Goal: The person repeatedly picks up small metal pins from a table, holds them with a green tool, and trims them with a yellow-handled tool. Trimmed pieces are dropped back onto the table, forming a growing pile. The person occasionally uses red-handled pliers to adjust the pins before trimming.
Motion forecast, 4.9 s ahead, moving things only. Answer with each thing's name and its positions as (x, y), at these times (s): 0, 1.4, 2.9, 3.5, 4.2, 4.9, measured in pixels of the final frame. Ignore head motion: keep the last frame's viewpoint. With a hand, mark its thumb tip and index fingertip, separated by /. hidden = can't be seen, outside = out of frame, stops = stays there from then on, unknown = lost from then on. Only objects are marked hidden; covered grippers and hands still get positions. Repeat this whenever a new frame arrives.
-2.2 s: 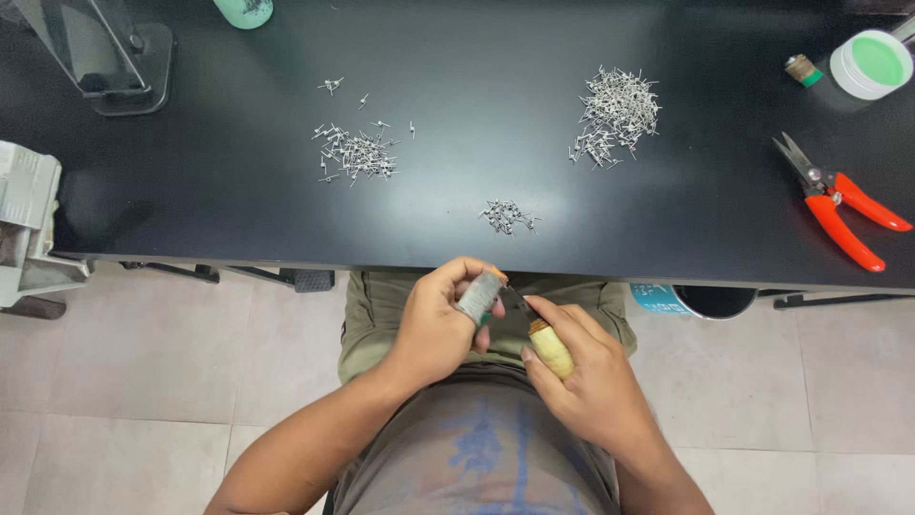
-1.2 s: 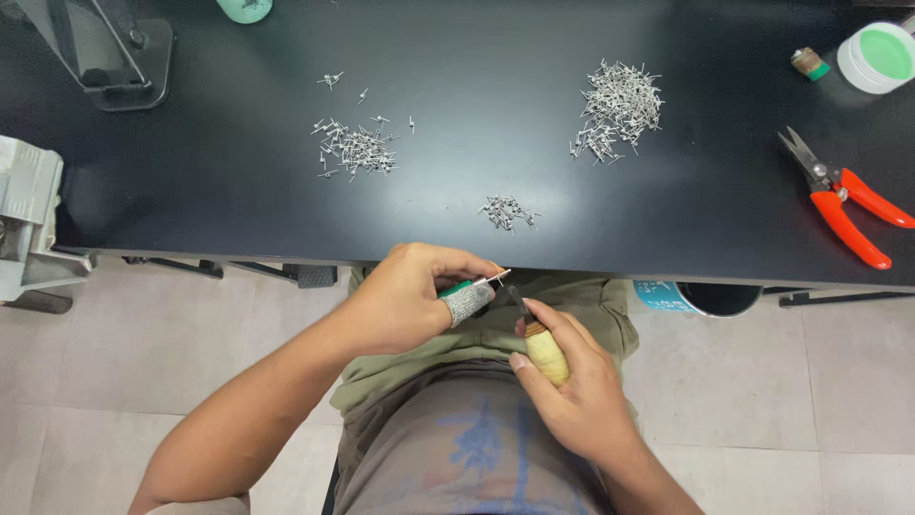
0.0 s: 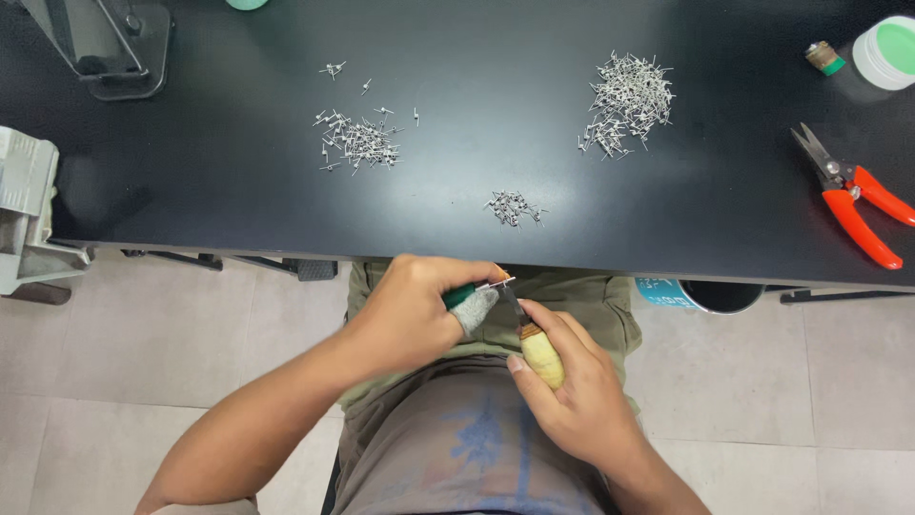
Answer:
yellow-handled pliers: (536, 346) (648, 307) (630, 160) (605, 282) (551, 340) (547, 337)
green-handled pin holder tool: (460, 295) (453, 281) (469, 255) (499, 304) (469, 290) hidden
small metal pin: hidden hidden hidden (542, 290) (515, 268) (519, 267)
left hand: (474, 301)/(505, 278) (475, 293)/(501, 278) (499, 243)/(515, 219) (516, 301)/(543, 283) (510, 289)/(521, 267) (458, 296)/(508, 260)
right hand: (516, 359)/(521, 303) (595, 304)/(628, 258) (559, 192)/(599, 147) (544, 289)/(570, 260) (519, 350)/(533, 298) (525, 346)/(532, 292)

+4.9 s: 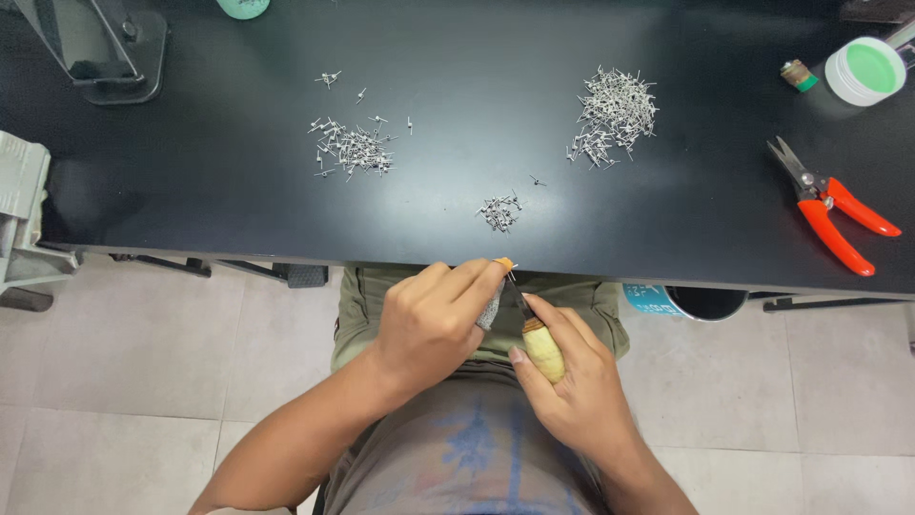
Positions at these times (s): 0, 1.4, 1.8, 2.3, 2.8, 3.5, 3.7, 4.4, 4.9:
yellow-handled pliers: (539, 342) (545, 347) (549, 342) (552, 342) (545, 345) (580, 330) (581, 367) (562, 371) (553, 380)
green-handled pin holder tool: hidden (465, 293) (462, 295) (472, 310) (482, 325) hidden hidden hidden hidden
small metal pin: (512, 273) (513, 282) (510, 273) (518, 277) (506, 311) (484, 375) (476, 399) (471, 402) (470, 406)
left hand: (453, 301)/(501, 266) (498, 297)/(516, 283) (490, 297)/(507, 275) (458, 316)/(504, 289) (494, 290)/(502, 292) (479, 372)/(477, 355) (464, 411)/(454, 412) (456, 411)/(439, 418) (454, 419)/(440, 422)
right hand: (518, 350)/(524, 298) (522, 359)/(528, 304) (528, 354)/(531, 299) (532, 353)/(533, 298) (531, 354)/(530, 302) (578, 357)/(559, 332) (570, 390)/(549, 374) (553, 397)/(531, 371) (548, 410)/(525, 371)

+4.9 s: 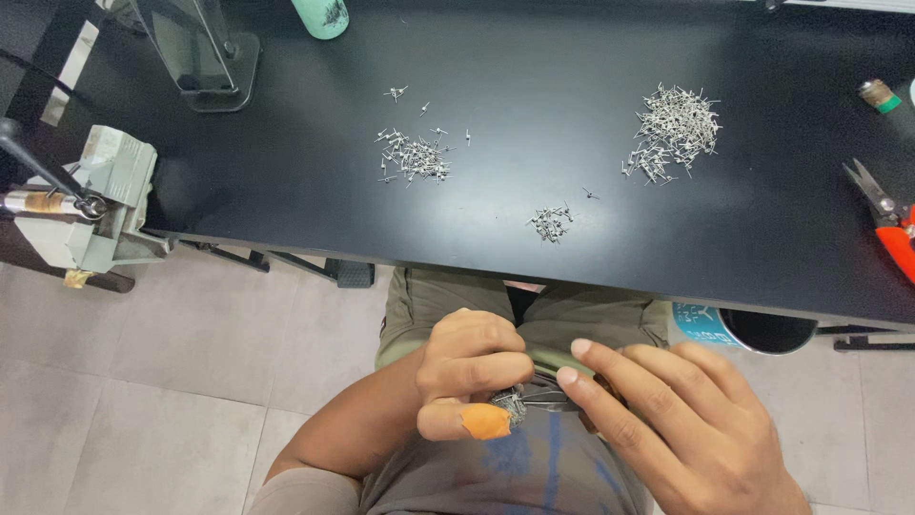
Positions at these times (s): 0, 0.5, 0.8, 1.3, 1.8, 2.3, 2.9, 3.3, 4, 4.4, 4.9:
yellow-handled pliers: (598, 389) (686, 299) (726, 223) (726, 223) (726, 223) (726, 223) (726, 223) (726, 223) (738, 222) (793, 230) (716, 207)
red-handled snips: (894, 229) (894, 229) (894, 229) outside (657, 359) (634, 356) (889, 251) (901, 252) outside stops
green-handled pin holder tool: hidden hidden (541, 363) (599, 314) (618, 332) (611, 328) (486, 235) (399, 185) (414, 245) (423, 241) (438, 231)
small metal pin: (518, 401) (519, 385) hidden hidden hidden hidden hidden (418, 171) (436, 242) (444, 240) hidden
left hand: (501, 411)/(488, 412) (500, 395)/(477, 403) (577, 341)/(594, 327) (630, 274)/(641, 272) (650, 279)/(637, 289) (641, 273)/(630, 286) (530, 224)/(524, 234) (391, 183)/(418, 176) (351, 247)/(442, 252) (354, 244)/(447, 250) (365, 180)/(402, 136)
right hand: (594, 413)/(573, 373) (672, 298)/(670, 247) (744, 212)/(752, 161) outside (630, 380)/(668, 310) (619, 373)/(653, 310) (869, 256)/outside (779, 212)/(821, 162) (709, 231)/(726, 187) (817, 213)/(795, 171) (649, 221)/(677, 174)

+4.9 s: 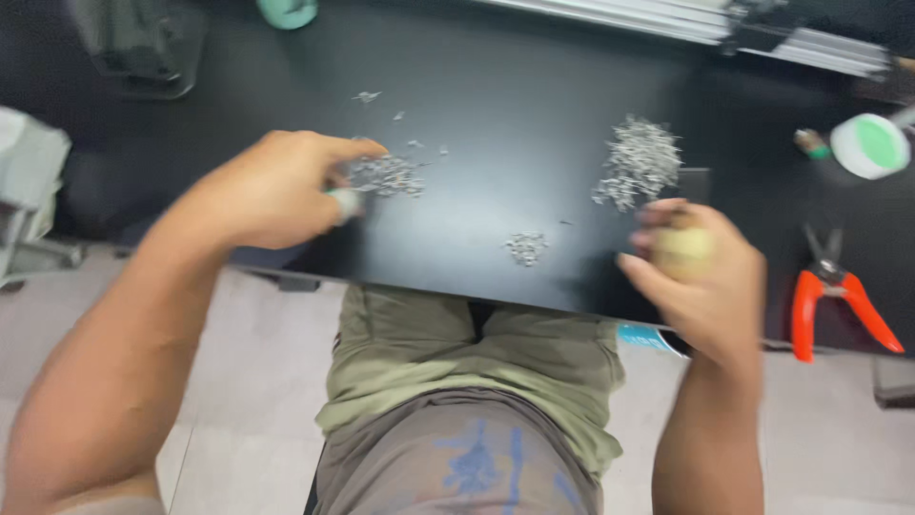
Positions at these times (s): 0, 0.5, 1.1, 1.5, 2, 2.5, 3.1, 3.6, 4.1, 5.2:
yellow-handled pliers: (682, 246) (604, 210) (641, 310) (616, 330) (562, 369) (561, 373) (560, 375) (559, 373) (562, 375) (579, 245)
green-handled pin holder tool: (426, 267) (439, 256) (460, 284) (474, 301) (489, 322) (493, 323) (491, 326) (488, 328) (485, 321) (364, 197)
small metal pin: hidden hidden (576, 303) (560, 303) (539, 304) (538, 309) (544, 308) (541, 310) (534, 305) hidden
left hand: (340, 201)/(381, 153) (463, 262)/(486, 226) (545, 317)/(573, 313) (539, 324)/(570, 317) (535, 319)/(546, 296) (526, 325)/(542, 304) (476, 335)/(536, 306) (524, 324)/(541, 312) (523, 321)/(539, 308) (362, 209)/(399, 174)
right hand: (624, 257)/(652, 215) (572, 220)/(583, 199) (587, 302)/(614, 282) (571, 314)/(606, 297) (542, 382)/(551, 328) (543, 385)/(550, 332) (544, 385)/(552, 331) (546, 383)/(554, 331) (546, 389)/(548, 333) (562, 256)/(564, 230)

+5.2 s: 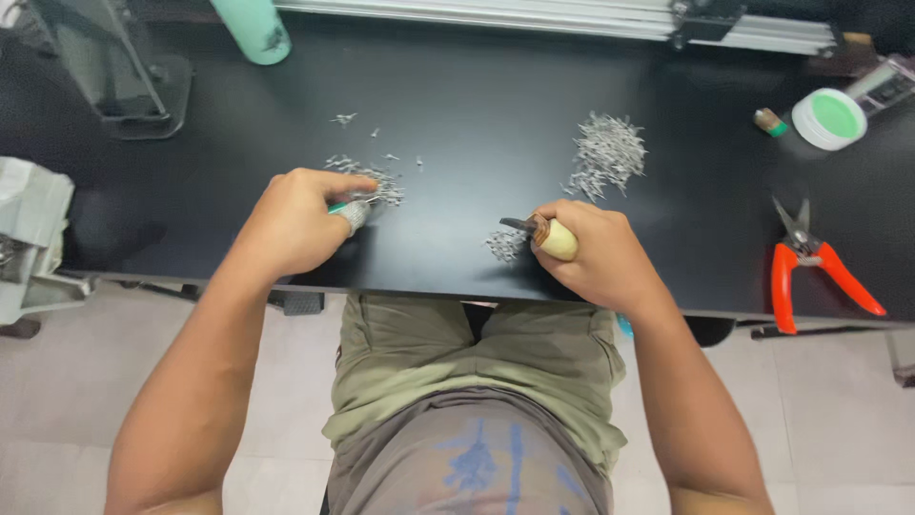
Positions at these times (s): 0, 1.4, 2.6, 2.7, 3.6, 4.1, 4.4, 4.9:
yellow-handled pliers: (550, 236) (604, 312) (541, 364) (541, 361) (539, 363) (538, 366) (532, 371) (628, 308)
green-handled pin holder tool: (339, 207) (506, 335) (471, 320) (470, 320) (463, 319) (464, 313) (465, 318) (452, 300)
small metal pin: hidden (542, 324) (511, 302) (513, 294) (512, 298) (510, 301) (512, 311) (500, 300)
left hand: (338, 219)/(371, 184) (524, 333)/(547, 318) (497, 319)/(514, 299) (463, 334)/(510, 289) (497, 308)/(511, 300) (487, 317)/(511, 301) (476, 325)/(514, 318) (491, 308)/(504, 302)
right hand: (532, 247)/(531, 222) (544, 321)/(570, 294) (521, 372)/(527, 323) (521, 368)/(527, 319) (519, 368)/(525, 320) (518, 375)/(522, 325) (515, 378)/(519, 333) (574, 317)/(618, 248)

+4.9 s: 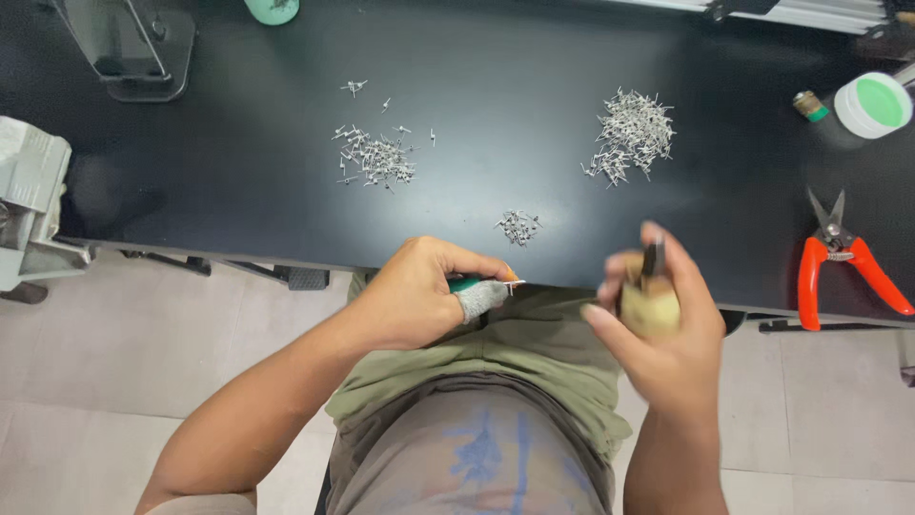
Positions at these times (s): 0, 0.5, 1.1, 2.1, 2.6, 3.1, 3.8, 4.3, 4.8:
yellow-handled pliers: (650, 298) (547, 208) (633, 292) (563, 358) (553, 357) (564, 346) (566, 349) (560, 354) (556, 354)
green-handled pin holder tool: (463, 283) (325, 185) (486, 324) (476, 306) (477, 310) (481, 307) (486, 302) (478, 288) (482, 294)
left hand: (505, 293)/(518, 287) (326, 201)/(350, 143) (518, 324)/(534, 304) (519, 301)/(528, 285) (521, 307)/(532, 292) (469, 307)/(530, 271) (515, 292)/(536, 277) (506, 293)/(532, 279) (521, 300)/(536, 284)
right hand: (591, 306)/(643, 233) (538, 229)/(534, 201) (572, 307)/(600, 268) (537, 365)/(550, 313) (531, 362)/(538, 312) (543, 352)/(552, 301) (542, 353)/(552, 301) (538, 365)/(543, 312) (535, 367)/(541, 312)

